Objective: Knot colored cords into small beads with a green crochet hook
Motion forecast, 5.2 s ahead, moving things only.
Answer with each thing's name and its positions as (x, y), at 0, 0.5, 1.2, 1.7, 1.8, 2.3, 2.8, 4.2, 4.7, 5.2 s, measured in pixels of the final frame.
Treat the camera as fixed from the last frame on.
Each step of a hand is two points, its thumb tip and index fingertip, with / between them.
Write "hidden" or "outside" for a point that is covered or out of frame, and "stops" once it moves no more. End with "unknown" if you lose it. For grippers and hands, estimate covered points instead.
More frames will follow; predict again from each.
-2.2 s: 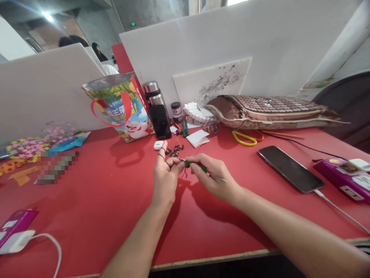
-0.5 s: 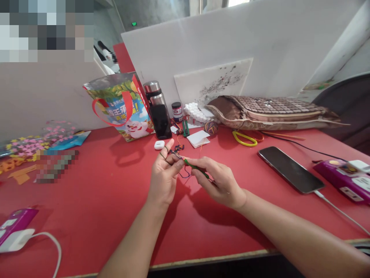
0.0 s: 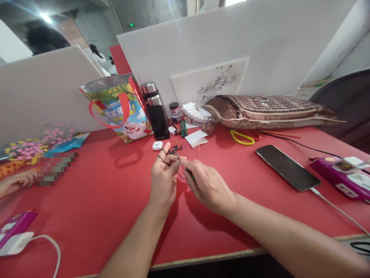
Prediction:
green crochet hook: (190, 172) (192, 165) (195, 162) (196, 160) (196, 159) (197, 159) (196, 159) (196, 160) (197, 161) (198, 163)
multicolored knotted cord: (179, 162) (177, 162) (177, 161) (176, 161) (176, 161) (173, 160) (173, 160) (172, 160) stops
left hand: (185, 159)/(169, 140) (180, 158)/(169, 143) (177, 157)/(165, 141) (177, 156)/(163, 141) (177, 156)/(163, 141) (176, 156)/(163, 142) (174, 155)/(162, 142) (175, 155)/(163, 143) (171, 153)/(164, 143) (170, 154)/(166, 144)
right hand: (186, 174)/(177, 165) (190, 168)/(181, 162) (192, 164)/(183, 160) (193, 162)/(184, 158) (192, 162)/(185, 157) (194, 162)/(186, 156) (193, 162)/(186, 156) (193, 163)/(184, 158) (194, 164)/(186, 159) (195, 164)/(187, 162)

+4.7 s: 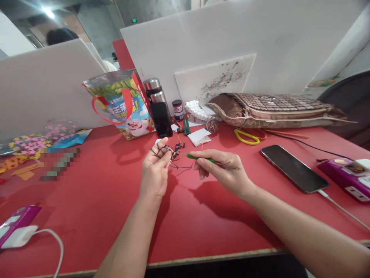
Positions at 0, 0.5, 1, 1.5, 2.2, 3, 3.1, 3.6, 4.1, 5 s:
green crochet hook: (201, 159) (203, 161) (207, 157) (207, 152) (206, 153) (204, 153) (205, 153) (208, 152) (208, 152) (208, 156)
multicolored knotted cord: (173, 158) (173, 158) (177, 158) (182, 157) (185, 159) (187, 158) (186, 158) (188, 162) (189, 160) (185, 160)
left hand: (174, 150)/(167, 141) (173, 151)/(170, 141) (181, 154)/(177, 143) (185, 155)/(177, 141) (187, 156)/(177, 142) (189, 156)/(177, 140) (186, 154)/(176, 140) (189, 158)/(179, 140) (189, 156)/(179, 141) (185, 155)/(174, 139)
right hand: (198, 162)/(190, 157) (199, 162)/(191, 160) (205, 157)/(197, 157) (207, 147)/(199, 149) (205, 149)/(198, 151) (205, 148)/(196, 150) (205, 148)/(197, 151) (207, 147)/(199, 151) (206, 146)/(199, 150) (206, 150)/(206, 158)

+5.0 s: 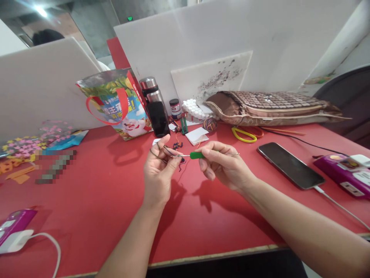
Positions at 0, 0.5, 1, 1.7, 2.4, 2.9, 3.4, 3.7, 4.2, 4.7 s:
left hand: (182, 155)/(170, 139) (184, 155)/(171, 141) (180, 154)/(165, 141) (179, 153)/(163, 142) (178, 153)/(162, 142) (178, 153)/(164, 142) (179, 154)/(165, 143) (181, 156)/(167, 140) stops

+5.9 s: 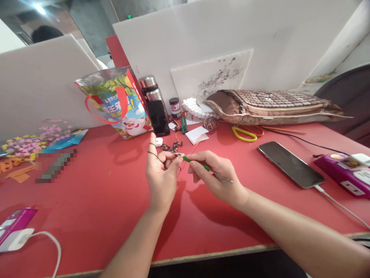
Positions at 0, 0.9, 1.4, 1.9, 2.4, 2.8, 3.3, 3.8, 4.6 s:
green crochet hook: (197, 164) (204, 156) (209, 154) (214, 158) (212, 159) (205, 151) (204, 152) (202, 156) (201, 156)
multicolored knotted cord: (179, 159) (180, 163) (176, 166) (174, 176) (181, 179) (184, 157) (185, 159) (185, 161) (185, 163)
left hand: (185, 154)/(155, 133) (185, 163)/(176, 134) (179, 168)/(178, 136) (180, 179)/(193, 145) (189, 182)/(198, 147) (187, 158)/(175, 136) (187, 156)/(174, 136) (192, 159)/(181, 143) (191, 158)/(174, 142)
right hand: (191, 164)/(186, 162) (204, 152)/(198, 156) (210, 149)/(204, 156) (213, 153)/(209, 159) (212, 152)/(207, 160) (204, 145)/(200, 151) (204, 145)/(200, 151) (200, 149)/(199, 158) (198, 151)/(200, 160)

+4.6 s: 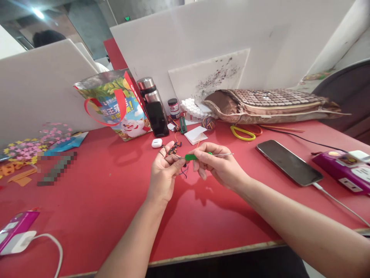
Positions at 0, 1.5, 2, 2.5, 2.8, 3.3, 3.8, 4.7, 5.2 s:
green crochet hook: (198, 156) (196, 151) (199, 150) (208, 156) (209, 156) (209, 164) (209, 164) (204, 162) (200, 162)
left hand: (189, 158)/(172, 143) (177, 158)/(175, 140) (185, 156)/(178, 138) (186, 160)/(186, 141) (184, 154)/(182, 143) (187, 158)/(180, 141) (186, 160)/(179, 143) (188, 160)/(175, 137) (183, 154)/(170, 137)
right hand: (195, 151)/(198, 160) (192, 147)/(193, 152) (194, 145)/(192, 149) (190, 156)/(187, 153) (192, 156)/(187, 153) (193, 161)/(183, 159) (193, 160)/(182, 157) (190, 160)/(187, 158) (191, 161)/(184, 155)

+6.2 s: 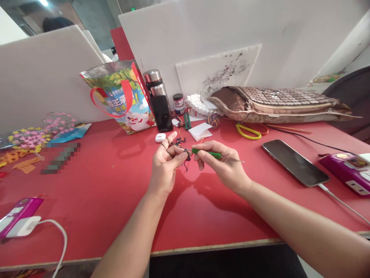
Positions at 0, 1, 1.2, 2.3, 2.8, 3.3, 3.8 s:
green crochet hook: (207, 154) (206, 151) (206, 154) (208, 152) (209, 158) (211, 156) (219, 150)
right hand: (198, 153)/(194, 151) (197, 151)/(193, 149) (194, 156)/(191, 150) (195, 154)/(195, 148) (195, 155)/(191, 152) (198, 153)/(192, 152) (205, 147)/(200, 149)

